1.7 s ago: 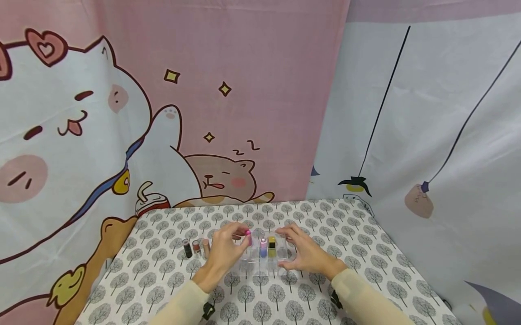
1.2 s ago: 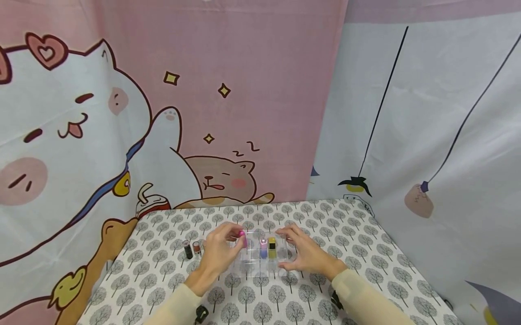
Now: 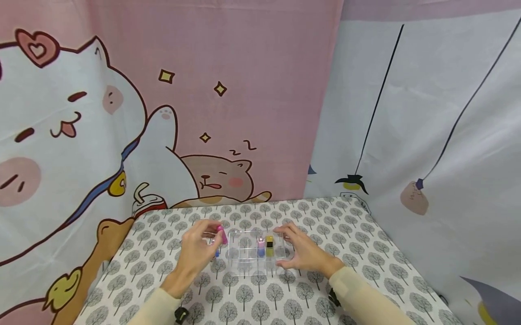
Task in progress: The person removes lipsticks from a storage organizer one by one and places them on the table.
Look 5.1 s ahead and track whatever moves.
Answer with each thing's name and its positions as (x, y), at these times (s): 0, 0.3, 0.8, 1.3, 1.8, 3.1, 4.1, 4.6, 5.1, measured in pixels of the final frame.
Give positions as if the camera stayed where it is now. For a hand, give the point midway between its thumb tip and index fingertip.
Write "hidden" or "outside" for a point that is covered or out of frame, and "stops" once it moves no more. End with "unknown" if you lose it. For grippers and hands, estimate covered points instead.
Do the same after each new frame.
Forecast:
hot pink lipstick: (223, 235) (215, 235) (204, 237) (200, 243) (202, 251) (203, 259) stops
left hand: (226, 230) (218, 231) (207, 232) (202, 239) (207, 246) (208, 256) (210, 248) (224, 242) (240, 242)

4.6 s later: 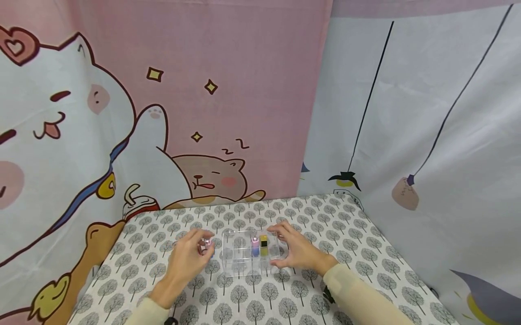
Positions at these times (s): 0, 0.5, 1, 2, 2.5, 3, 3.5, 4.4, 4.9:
pink and blue gradient lipstick: (256, 246) (256, 246) (256, 246) (256, 246) (256, 247) (256, 248) (255, 248) (255, 239) (252, 236)
left hand: (217, 243) (234, 242) (249, 242) (262, 242) (262, 242) (263, 242) (263, 241) (261, 233) (258, 231)

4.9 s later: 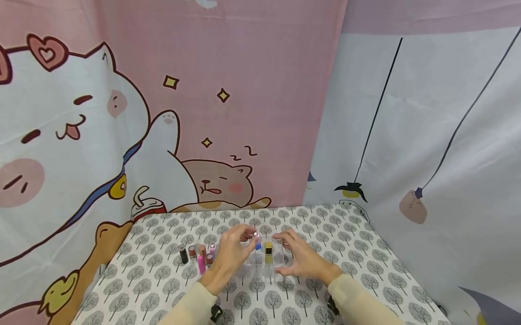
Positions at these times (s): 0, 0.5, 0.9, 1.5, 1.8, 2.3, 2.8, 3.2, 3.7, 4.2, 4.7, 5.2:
pink and blue gradient lipstick: (257, 241) (251, 239) (243, 238) (234, 238) (229, 239) (220, 240) (213, 238) (207, 238) (197, 238) (191, 245) (185, 251) (188, 260)
left hand: (263, 236) (256, 234) (249, 233) (239, 233) (234, 233) (225, 234) (216, 235) (209, 233) (200, 233) (194, 239) (191, 245) (195, 254)

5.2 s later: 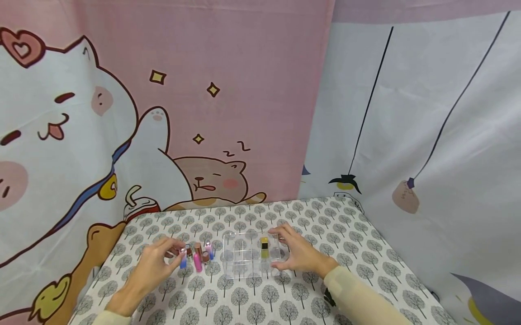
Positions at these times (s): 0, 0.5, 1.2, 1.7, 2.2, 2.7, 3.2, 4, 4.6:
left hand: (190, 253) (191, 258) (192, 258) (190, 253) (198, 243) (214, 240) (235, 242) (263, 244) (269, 244)

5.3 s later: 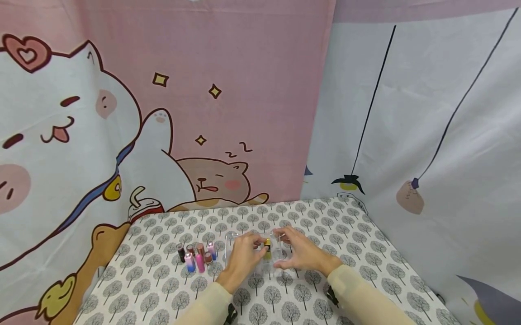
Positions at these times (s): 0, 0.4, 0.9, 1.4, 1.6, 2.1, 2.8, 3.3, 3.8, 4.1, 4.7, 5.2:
gold and black lipstick: (268, 248) (268, 248) (267, 248) (268, 243) (268, 241) (267, 237) (255, 233) (241, 228) (227, 226) (217, 226) (200, 226) (191, 227)
left hand: (273, 246) (273, 246) (272, 244) (273, 239) (273, 236) (272, 231) (261, 228) (246, 223) (231, 222) (220, 222) (202, 222) (193, 223)

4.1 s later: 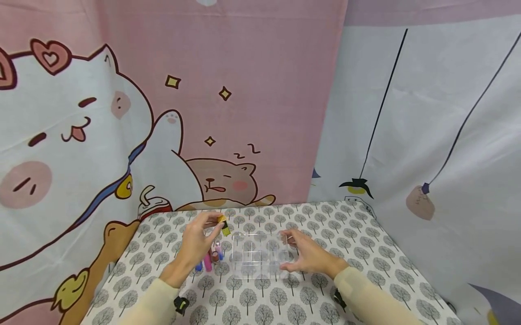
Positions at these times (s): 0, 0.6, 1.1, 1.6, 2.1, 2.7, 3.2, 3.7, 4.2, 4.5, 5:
gold and black lipstick: (225, 226) (208, 226) (199, 226) (190, 229) (185, 239) (181, 250) (183, 258) stops
left hand: (227, 221) (210, 222) (201, 222) (192, 225) (187, 234) (186, 246) (188, 256) (189, 258) (190, 258) (190, 256) (190, 251)

